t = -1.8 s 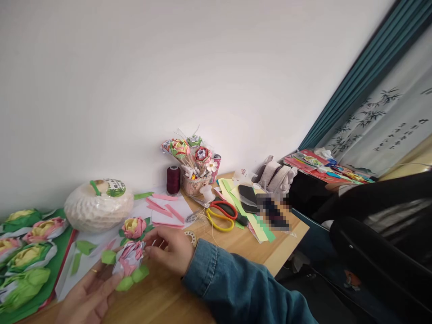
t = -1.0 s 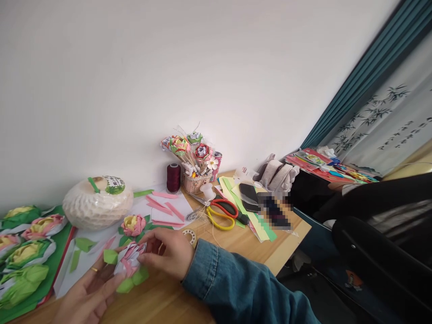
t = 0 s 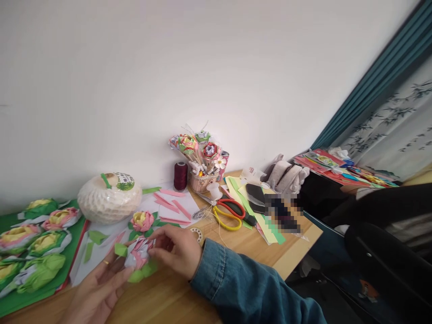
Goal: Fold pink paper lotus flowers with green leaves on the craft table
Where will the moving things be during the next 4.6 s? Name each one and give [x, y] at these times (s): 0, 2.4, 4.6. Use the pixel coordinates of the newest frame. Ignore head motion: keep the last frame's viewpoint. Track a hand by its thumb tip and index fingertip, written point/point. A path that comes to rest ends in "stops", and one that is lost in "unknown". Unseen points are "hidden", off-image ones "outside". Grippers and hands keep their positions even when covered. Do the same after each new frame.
right hand: [148, 252]/[148, 242] [153, 256]/[150, 256] [152, 268]/[148, 259]

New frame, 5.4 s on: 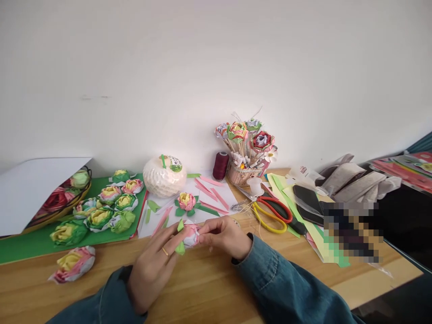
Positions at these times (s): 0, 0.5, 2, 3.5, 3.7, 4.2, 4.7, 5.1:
pink and white paper lotus with light green leaves: [189, 236] [188, 233] [187, 234] [183, 227] [186, 229] [188, 232] [187, 231] [188, 235]
left hand: [171, 245]/[189, 230] [172, 242]/[189, 227] [183, 239]/[186, 216] [182, 239]/[181, 217] [185, 238]/[184, 218] [189, 241]/[188, 221] [187, 242]/[185, 221] [188, 246]/[188, 224]
right hand: [196, 243]/[194, 241] [194, 235]/[194, 242] [199, 224]/[202, 235] [199, 222]/[198, 227] [196, 230]/[196, 233] [202, 230]/[197, 236] [196, 228]/[198, 240] [193, 236]/[197, 240]

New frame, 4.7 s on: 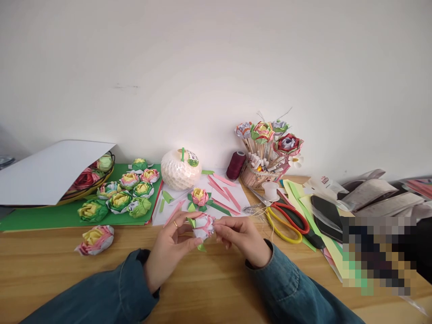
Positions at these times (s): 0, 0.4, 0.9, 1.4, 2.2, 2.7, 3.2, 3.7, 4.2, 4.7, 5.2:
left hand: [203, 237]/[201, 216] [203, 241]/[203, 220] [205, 245]/[205, 222] [205, 244]/[205, 222] [202, 235]/[199, 214] [200, 231]/[197, 214] [196, 225]/[193, 207] [193, 225]/[199, 208] [192, 222]/[200, 207] [200, 236]/[198, 217] unknown
right hand: [214, 225]/[213, 237] [210, 232]/[211, 237] [211, 240]/[211, 242] [210, 238]/[211, 242] [219, 227]/[213, 226] [218, 228]/[213, 231] [221, 236]/[207, 225] [215, 228]/[210, 226] [210, 229]/[208, 229] [208, 237]/[207, 234] [210, 238]/[206, 237]

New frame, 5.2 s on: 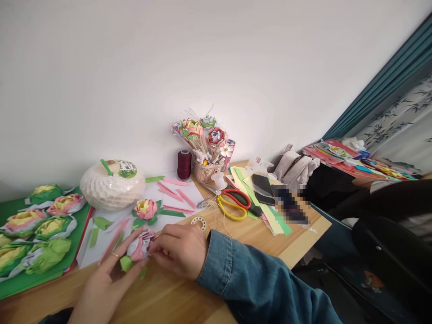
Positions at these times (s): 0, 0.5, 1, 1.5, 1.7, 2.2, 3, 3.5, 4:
right hand: [153, 251]/[150, 251] [155, 249]/[153, 251] [156, 243]/[147, 248] [150, 245]/[150, 251] [151, 252]/[154, 254] [152, 252]/[153, 256] [152, 253]/[151, 257] [151, 264]/[155, 260] [155, 242]/[153, 242]

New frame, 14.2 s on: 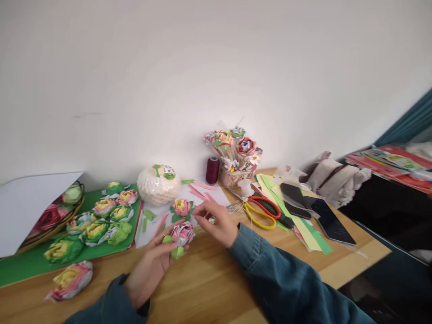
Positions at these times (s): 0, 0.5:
right hand: [196, 216]/[193, 217] [193, 231]/[190, 231]

